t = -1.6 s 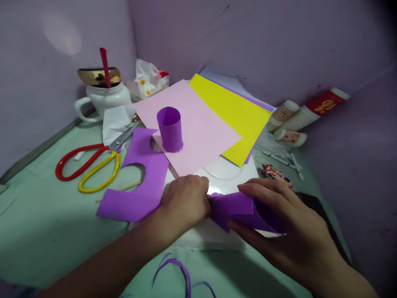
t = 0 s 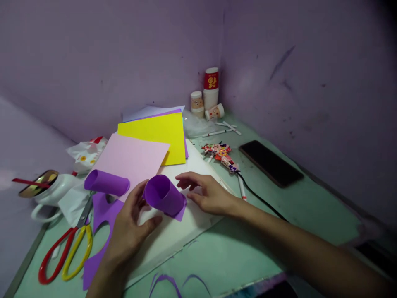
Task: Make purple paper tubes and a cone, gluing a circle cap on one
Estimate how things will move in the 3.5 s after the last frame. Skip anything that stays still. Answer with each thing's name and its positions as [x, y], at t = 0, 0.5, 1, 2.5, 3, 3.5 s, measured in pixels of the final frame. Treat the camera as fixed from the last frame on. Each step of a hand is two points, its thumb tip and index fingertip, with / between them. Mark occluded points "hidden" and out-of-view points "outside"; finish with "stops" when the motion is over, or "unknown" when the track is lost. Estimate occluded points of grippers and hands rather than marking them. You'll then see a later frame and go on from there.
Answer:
purple paper tube with square base: [166, 197] [173, 197] [187, 172] [189, 171] [197, 161] [188, 178]
left hand: [163, 213]/[148, 184] [176, 212]/[171, 199] [102, 196]/[74, 193] unknown
right hand: [189, 196]/[175, 181] [178, 220]/[171, 190] [184, 190]/[184, 171] [185, 180]/[187, 160] [194, 166]/[190, 159] [184, 196]/[183, 170]

